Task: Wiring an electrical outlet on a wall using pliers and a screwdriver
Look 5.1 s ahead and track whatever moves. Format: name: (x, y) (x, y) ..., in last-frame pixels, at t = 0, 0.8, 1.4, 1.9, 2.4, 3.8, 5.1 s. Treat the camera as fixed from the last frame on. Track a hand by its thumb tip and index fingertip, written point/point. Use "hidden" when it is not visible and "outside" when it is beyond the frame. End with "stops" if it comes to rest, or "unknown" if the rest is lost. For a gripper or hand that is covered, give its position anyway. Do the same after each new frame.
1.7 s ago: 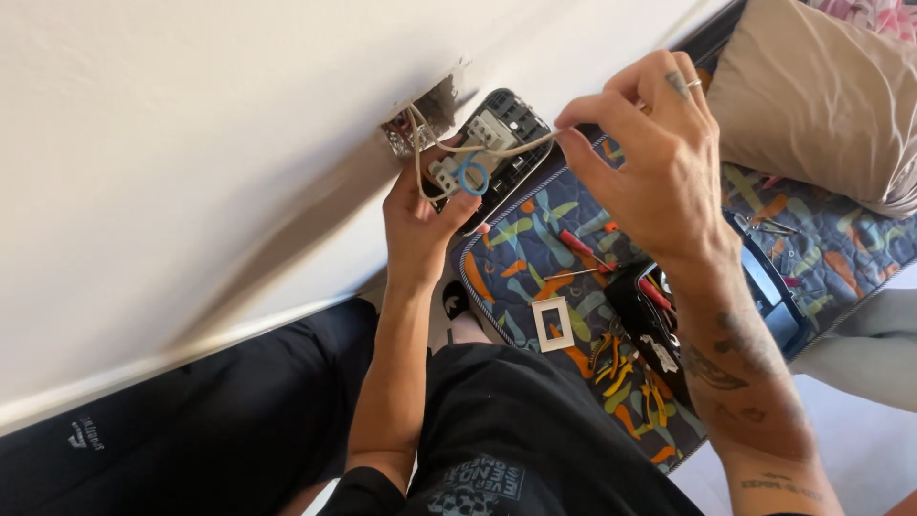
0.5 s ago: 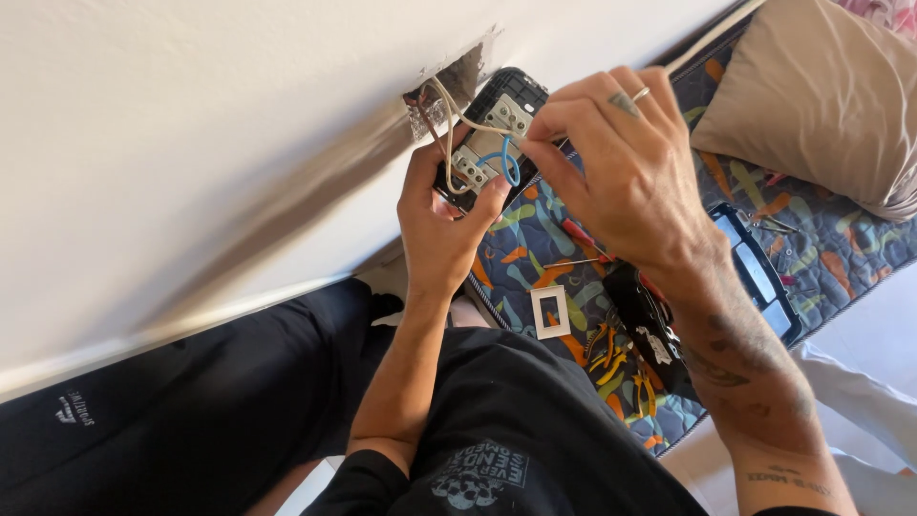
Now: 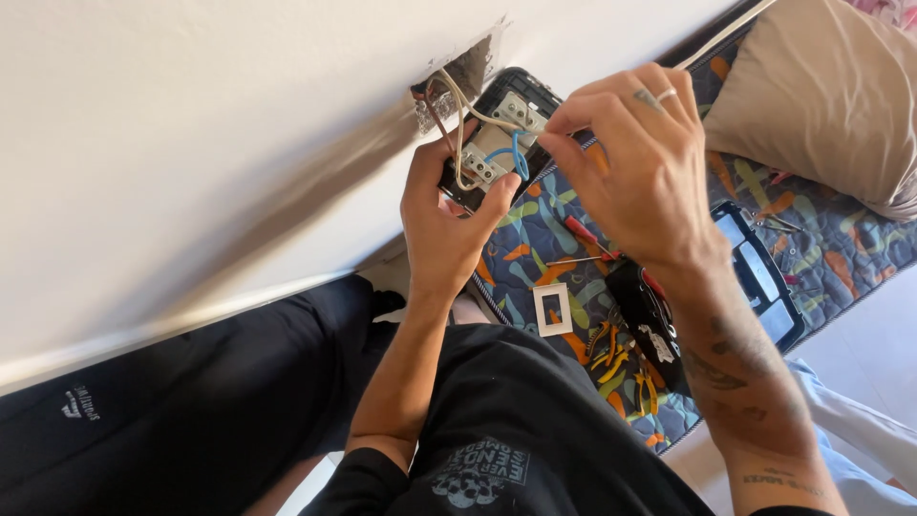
black outlet plate with white terminal modules: (500, 140) (518, 131) (525, 135) (523, 149) (486, 186) stops
short blue wire: (516, 161) (537, 152) (525, 158) (531, 168) (513, 179) (518, 188) hidden
long white cable: (699, 53) (668, 82) (641, 104) (637, 123) (654, 126) (631, 147) (670, 132)
left hand: (513, 179)/(476, 128) (518, 182)/(482, 126) (530, 177)/(528, 161) (540, 185)/(535, 171) (546, 204)/(544, 194) (546, 221)/(545, 220) (553, 237)/(552, 224)
right hand: (540, 136)/(563, 130) (546, 176)/(554, 167) (542, 185)/(547, 169) (588, 170)/(584, 163) (574, 190)/(591, 182) (581, 208)/(572, 219) (586, 229)/(591, 214)

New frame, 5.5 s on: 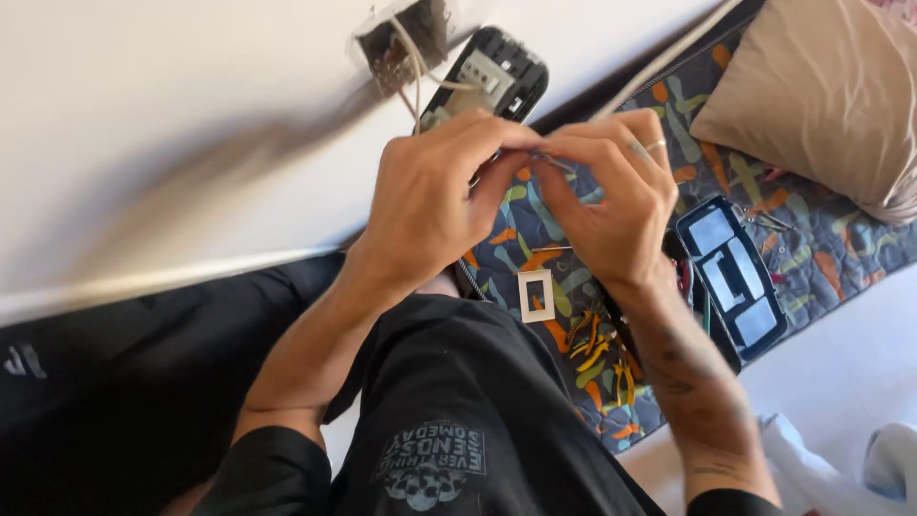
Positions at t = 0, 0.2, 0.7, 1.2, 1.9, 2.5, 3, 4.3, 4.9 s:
black outlet plate with white terminal modules: (483, 92) (483, 92) (483, 92) (483, 92) (483, 92) (483, 92) (483, 92) (441, 126) (425, 99)
short blue wire: hidden hidden hidden hidden hidden hidden (479, 147) (537, 149) (539, 141)
long white cable: (662, 62) (719, 81) (709, 47) (718, 30) (800, 59) hidden hidden hidden hidden
left hand: (526, 154)/(534, 138) (531, 148)/(529, 143) (540, 144)/(522, 154) (522, 155)/(510, 163) (505, 154)/(506, 143) (524, 163)/(524, 143) (514, 185)/(515, 176) (494, 183)/(380, 123) (514, 174)/(453, 110)
right hand: (530, 170)/(535, 150) (548, 160)/(564, 163) (590, 123)/(594, 138) (589, 112)/(593, 122) (644, 137)/(636, 135) (544, 172)/(550, 139) (583, 150)/(586, 145) (548, 113)/(541, 53) (565, 147)/(585, 143)

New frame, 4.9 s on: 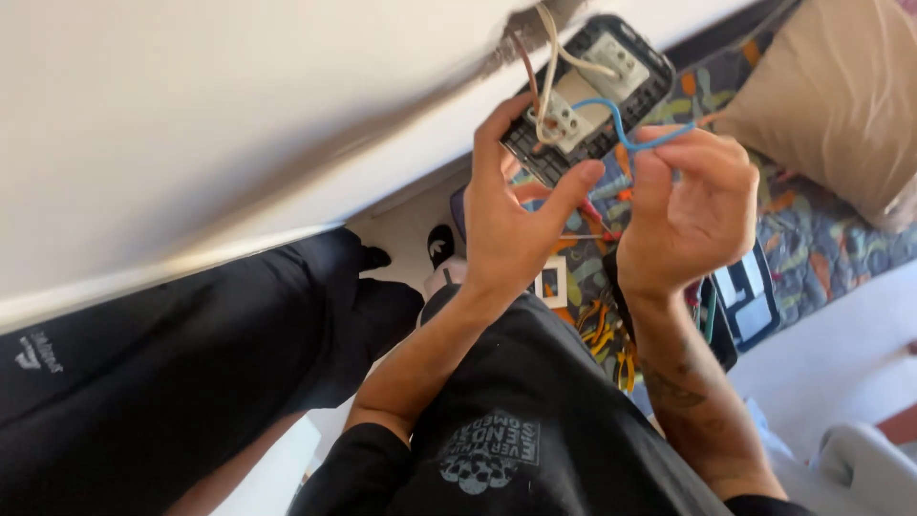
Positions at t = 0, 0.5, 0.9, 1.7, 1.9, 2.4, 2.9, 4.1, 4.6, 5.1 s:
black outlet plate with white terminal modules: (587, 102) (579, 97) (554, 109) (568, 50) (595, 20) (569, 129) (472, 162) (382, 225) (461, 208) (532, 141)
short blue wire: (628, 142) (646, 102) (642, 75) (601, 110) (606, 110) (624, 147) (569, 152) (481, 154) (511, 148) (546, 141)
left hand: (596, 175)/(530, 99) (615, 191)/(535, 102) (610, 183)/(535, 108) (582, 175)/(500, 91) (550, 173)/(495, 67) (560, 203)/(524, 94) (503, 172)/(417, 113) (329, 362)/(281, 332) (400, 265)/(341, 225) (482, 161)/(426, 107)
right hand: (657, 151)/(678, 150) (679, 88)/(690, 72) (677, 75)/(683, 58) (616, 109)/(641, 102) (603, 120)/(640, 112) (618, 151)/(658, 147) (556, 170)/(605, 150) (499, 236)/(496, 211) unknown

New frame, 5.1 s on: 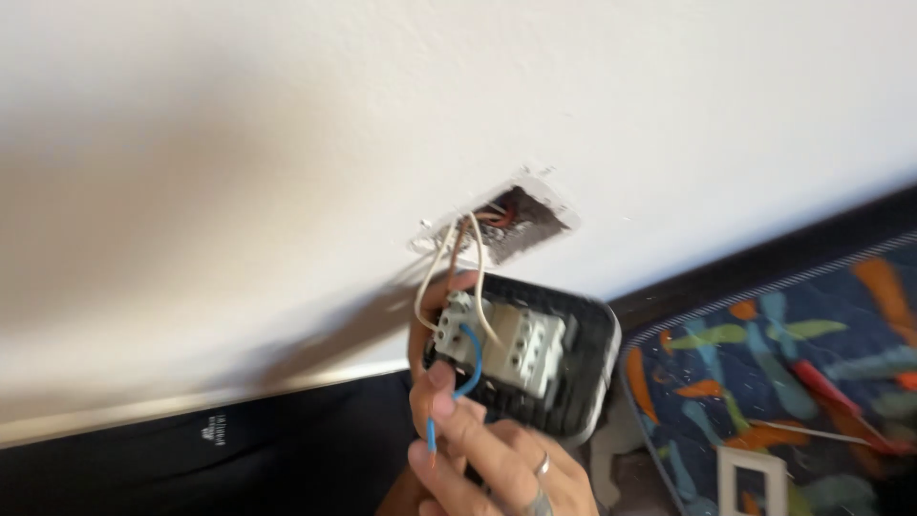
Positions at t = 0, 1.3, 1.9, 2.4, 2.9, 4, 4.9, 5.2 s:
black outlet plate with white terminal modules: (520, 354) (541, 313) (513, 322) (504, 320) (501, 324) (516, 332) (522, 338) (519, 340)
short blue wire: (466, 387) (563, 360) (619, 316) (625, 318) (587, 326) (575, 324) stops
left hand: (447, 372)/(444, 294) (561, 377)/(502, 276) (562, 412)/(484, 288) (557, 398)/(484, 296) (567, 408)/(484, 306) (574, 419)/(497, 318) (577, 431)/(503, 326) (575, 432)/(498, 325)
right hand: (438, 461)/(429, 444) (619, 390)/(636, 335) (623, 330)/(627, 291) (614, 316)/(616, 285) (627, 314)/(616, 314) (580, 338)/(581, 347) (585, 337)/(575, 332) (591, 326)/(581, 320)

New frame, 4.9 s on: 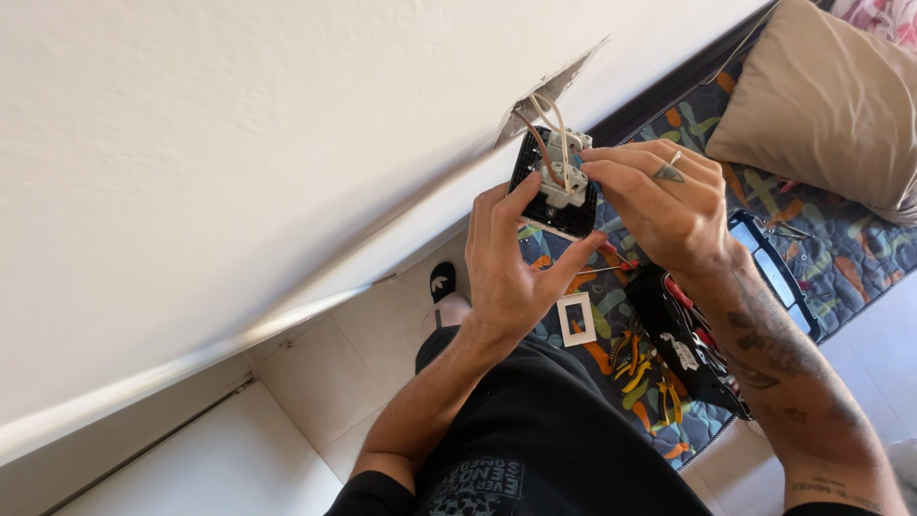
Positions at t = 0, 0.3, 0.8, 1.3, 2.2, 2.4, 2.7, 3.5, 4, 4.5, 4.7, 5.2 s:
black outlet plate with white terminal modules: (555, 181) (556, 180) (556, 184) (556, 181) (567, 178) (574, 167) (560, 168) (552, 176) stops
short blue wire: (586, 168) (587, 165) (585, 166) (577, 176) (564, 192) (566, 194) (565, 196) (557, 205) (566, 214) (560, 216) (567, 223) (591, 237)
left hand: (599, 241)/(536, 176) (600, 241)/(537, 174) (599, 246)/(538, 176) (596, 242)/(539, 175) (549, 245)/(515, 170) (553, 251)/(494, 181) (566, 226)/(533, 205) (554, 219)/(554, 209) (581, 232)/(578, 225) (586, 237)/(577, 236) (587, 242)/(579, 236) (596, 240)/(571, 241)
right hand: (587, 173)/(591, 163) (591, 163)/(594, 153) (591, 173)/(589, 161) (604, 173)/(585, 150) (639, 166)/(637, 107) (624, 176)/(615, 103) (609, 187)/(613, 109) (608, 181)/(623, 115) (597, 223)/(613, 218) (608, 231)/(611, 222) (638, 217)/(640, 201) (598, 245)/(617, 239)

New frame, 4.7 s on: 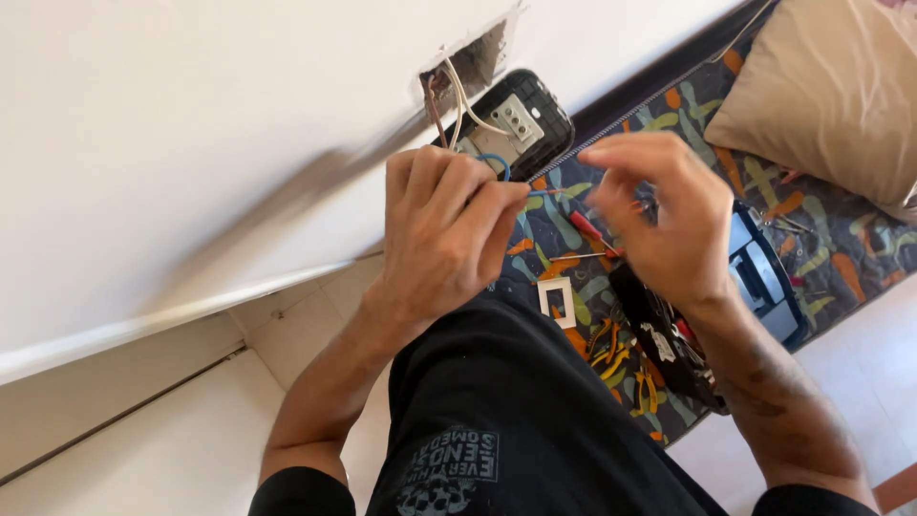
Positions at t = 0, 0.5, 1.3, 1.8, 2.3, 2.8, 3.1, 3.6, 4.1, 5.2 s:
black outlet plate with white terminal modules: (504, 136) (504, 136) (504, 136) (499, 139) (486, 147) (490, 145) (483, 150) (482, 151) (483, 151) (490, 153)
short blue wire: (509, 175) (538, 196) (497, 174) (500, 150) hidden hidden hidden hidden hidden (485, 176)
left hand: (529, 196)/(520, 188) (542, 198)/(517, 198) (522, 190)/(512, 188) (517, 168)/(507, 154) (495, 161)/(483, 163) (485, 149)/(475, 156) (483, 155)/(474, 158) (481, 155)/(470, 157) (486, 164)/(475, 161) (467, 176)/(458, 171)
right hand: (586, 176)/(589, 159) (546, 206)/(565, 199) (591, 129)/(574, 147) (568, 115)/(543, 86) (563, 122)/(536, 91) (561, 127)/(540, 91) (557, 129)/(536, 94) (554, 133)/(534, 98) (557, 133)/(537, 99) (559, 138)/(543, 99)

